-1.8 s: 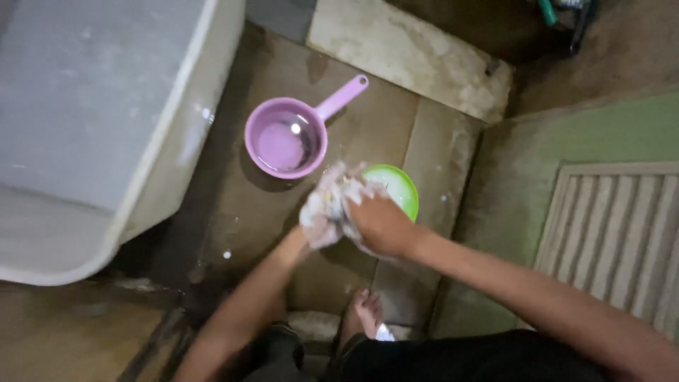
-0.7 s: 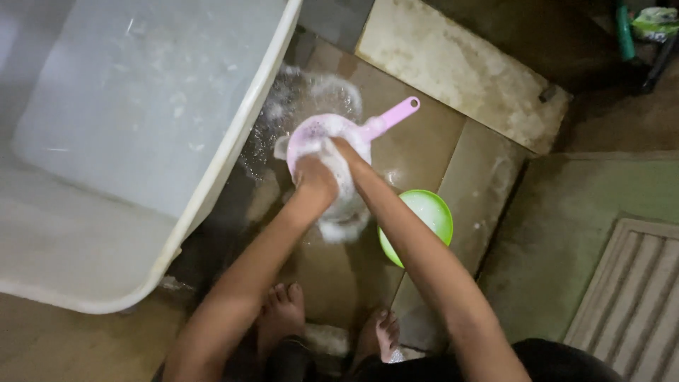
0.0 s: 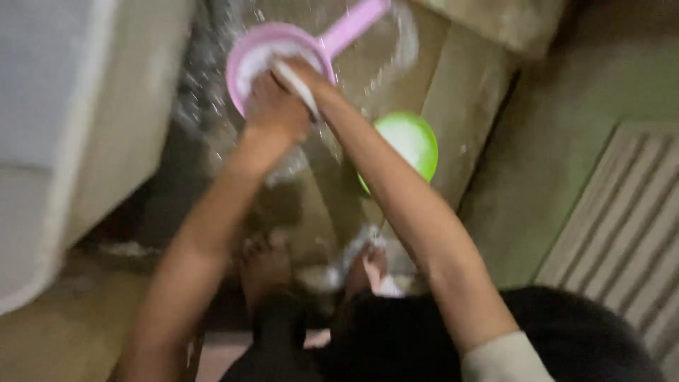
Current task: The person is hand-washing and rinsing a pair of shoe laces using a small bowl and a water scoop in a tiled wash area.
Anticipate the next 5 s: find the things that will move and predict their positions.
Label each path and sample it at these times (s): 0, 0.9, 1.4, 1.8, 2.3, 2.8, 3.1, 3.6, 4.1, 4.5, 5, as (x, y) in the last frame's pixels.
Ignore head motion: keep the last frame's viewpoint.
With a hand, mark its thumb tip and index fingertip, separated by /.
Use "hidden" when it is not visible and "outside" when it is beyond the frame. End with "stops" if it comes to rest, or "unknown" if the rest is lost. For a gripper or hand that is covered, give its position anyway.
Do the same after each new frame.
bundle of white, black and yellow shoelaces: (294, 85) (281, 109) (298, 150) (293, 149) (292, 127) (291, 146) (290, 161) (286, 153) (314, 88) (346, 89) (276, 140)
left hand: (305, 116)/(276, 60) (292, 103)/(279, 99) (299, 173)/(293, 173) (278, 147)/(281, 141) (291, 159)/(280, 150) (245, 88)/(251, 90) (259, 96)/(266, 115) (279, 112)/(269, 105) (307, 129)/(337, 135) (281, 116)/(342, 114) (234, 86)/(303, 75)
right hand: (273, 66)/(280, 82) (249, 108)/(271, 102) (284, 137)/(290, 135) (279, 135)/(282, 132) (292, 139)/(286, 122) (285, 183)/(286, 165) (297, 178)/(289, 170) (294, 171)/(278, 140) (291, 68)/(300, 73) (332, 51)/(334, 64) (273, 164)/(271, 131)

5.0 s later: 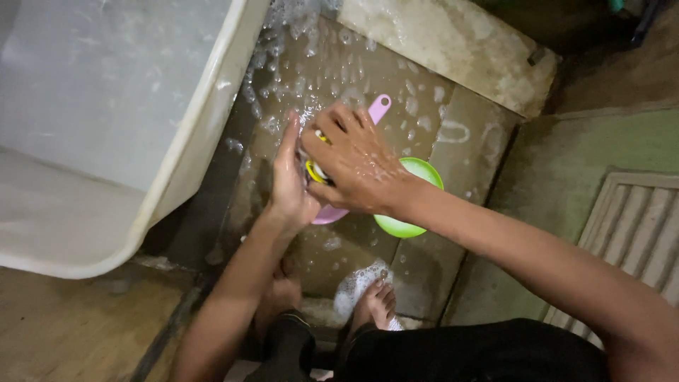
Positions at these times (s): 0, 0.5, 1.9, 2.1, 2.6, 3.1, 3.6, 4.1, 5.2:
bundle of white, black and yellow shoelaces: (314, 161) (298, 153) (256, 145) (270, 150) (285, 153) (308, 166) (308, 168) (295, 160) (349, 167)
pink water scoop: (327, 191) (327, 191) (334, 146) (363, 114) outside outside (112, 50) outside (327, 174)
left hand: (288, 117)/(340, 113) (274, 114)/(321, 109) (263, 111)/(268, 122) (281, 124)/(280, 135) (305, 142)/(304, 142) (324, 161)/(323, 167) (324, 163)/(319, 170) (310, 150)/(304, 158) (350, 189)/(343, 173)
right hand: (309, 182)/(311, 154) (294, 146)/(288, 127) (371, 151)/(382, 136) (403, 130)/(414, 116) (485, 47)/(477, 23) outside (144, 78)/(149, 68) outside/(24, 36) (355, 214)/(355, 228)

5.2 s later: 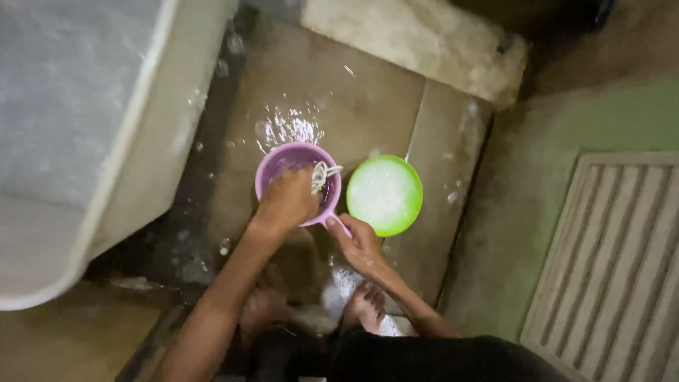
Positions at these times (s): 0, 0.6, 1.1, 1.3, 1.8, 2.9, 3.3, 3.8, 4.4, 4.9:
bundle of white, black and yellow shoelaces: (320, 176) (299, 209) hidden hidden hidden (310, 207) (330, 210) (295, 197) (317, 210) (344, 226)
pink water scoop: (298, 185) (305, 213) stops
left hand: (322, 197)/(315, 182) (300, 192)/(302, 176) (303, 198)/(303, 188) (310, 187)/(307, 185) (315, 177)/(312, 175) (308, 227)/(324, 186) (316, 230)/(334, 202) (281, 228)/(285, 214) (295, 220)/(312, 190) (306, 182)/(315, 189)
right hand: (331, 223)/(332, 237) (306, 217)/(305, 191) (298, 226)/(302, 222) (292, 217)/(296, 221) (302, 231)/(305, 200) (314, 224)/(309, 200) (329, 223)/(335, 185) (297, 222)/(296, 209) (321, 215)/(304, 195) (371, 247)/(336, 231)

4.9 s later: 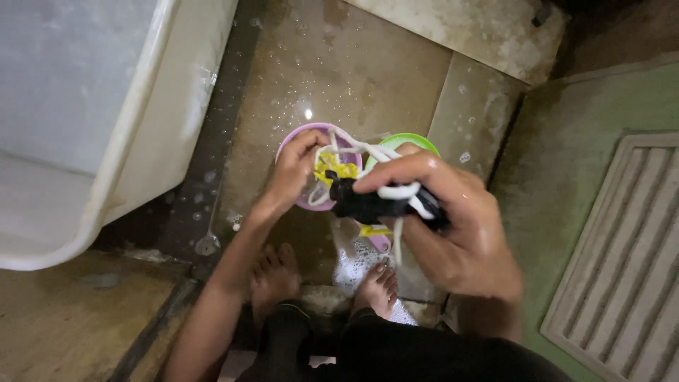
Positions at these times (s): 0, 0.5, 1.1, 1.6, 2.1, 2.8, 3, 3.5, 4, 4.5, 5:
bundle of white, black and yellow shoelaces: (366, 191) (311, 153) (317, 150) (329, 154) (334, 136) (390, 128) (370, 123) (355, 122) (343, 122) (348, 149) (334, 162)
left hand: (323, 147)/(332, 154) (282, 117)/(312, 121) (306, 105)/(323, 112) (313, 91)/(322, 137) (327, 74)/(332, 121) (349, 107)/(364, 118) (352, 99)/(363, 99) (378, 80)/(387, 63) (334, 85)/(364, 88) (306, 106)/(360, 119) (333, 181)/(327, 156)
right hand: (402, 208)/(365, 186) (324, 170)/(313, 139) (368, 158)/(378, 143) (368, 168)/(369, 132) (364, 145)/(380, 95) (407, 119)/(408, 84) (388, 122)/(381, 88) (416, 56)/(396, 95) (356, 102)/(354, 65) (406, 119)/(372, 99) (377, 132)/(368, 120)

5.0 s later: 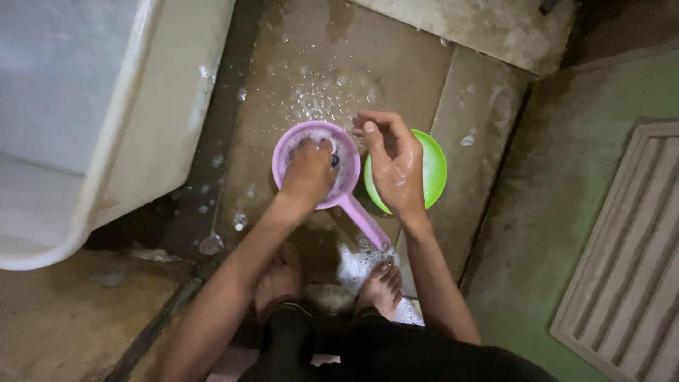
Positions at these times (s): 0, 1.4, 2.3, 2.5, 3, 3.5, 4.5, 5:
bundle of white, black and yellow shoelaces: (332, 158) (376, 107) (373, 86) (370, 81) (365, 70) (359, 58) (249, 111) (221, 134)
small green bowl: (407, 172) (407, 172) (407, 172) (407, 172) (407, 172) (407, 172) (418, 138) outside
left hand: (332, 177)/(325, 152) (365, 79)/(391, 78) (367, 54)/(382, 52) (373, 42)/(384, 39) (365, 36)/(365, 33) (395, 38)/(390, 77) (268, 73)/(256, 86) (217, 100)/(222, 108)
right hand: (366, 124)/(357, 112) (395, 72)/(362, 82) (359, 49)/(356, 66) (384, 38)/(387, 78) (379, 35)/(360, 4) (405, 60)/(417, 21) (445, 154)/(447, 163) outside

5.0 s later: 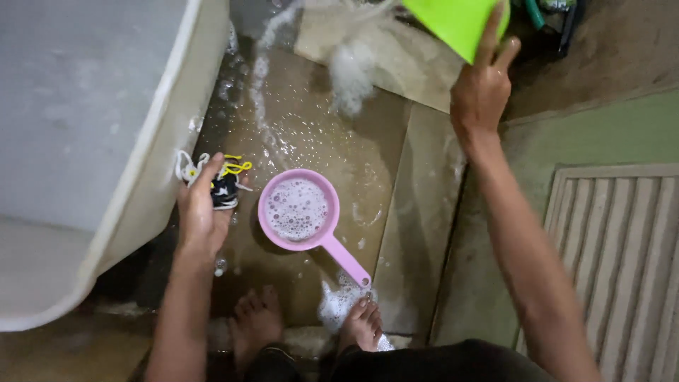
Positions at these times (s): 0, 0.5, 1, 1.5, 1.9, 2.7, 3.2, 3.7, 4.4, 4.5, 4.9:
bundle of white, black and yellow shoelaces: (219, 181) (237, 182) (246, 181) (220, 185) (215, 189) (229, 190) (227, 199) (237, 205) (275, 242) (275, 256) (252, 289)
pink water scoop: (299, 209) (299, 209) (299, 209) (299, 183) (309, 148) outside (55, 117) outside (327, 188) (322, 217) (312, 262)
small green bowl: (456, 19) (393, 165) stops
left hand: (218, 152)/(219, 157) (262, 176)/(249, 158) (253, 163)/(248, 151) (216, 150)/(212, 167) (211, 162)/(215, 173) (232, 171)/(231, 177) (213, 166)/(229, 176) (231, 168)/(233, 183) (281, 223)/(283, 228) (286, 227)/(285, 230) (286, 256)/(277, 265)
right hand: (471, 58)/(486, 14) (405, 194)/(406, 192) (391, 203)/(399, 191) (312, 224)/(324, 233) (326, 194)/(329, 185) outside (70, 147)/(93, 149) outside (368, 240)/(377, 248) (356, 259)/(368, 263) (351, 300)/(361, 293)

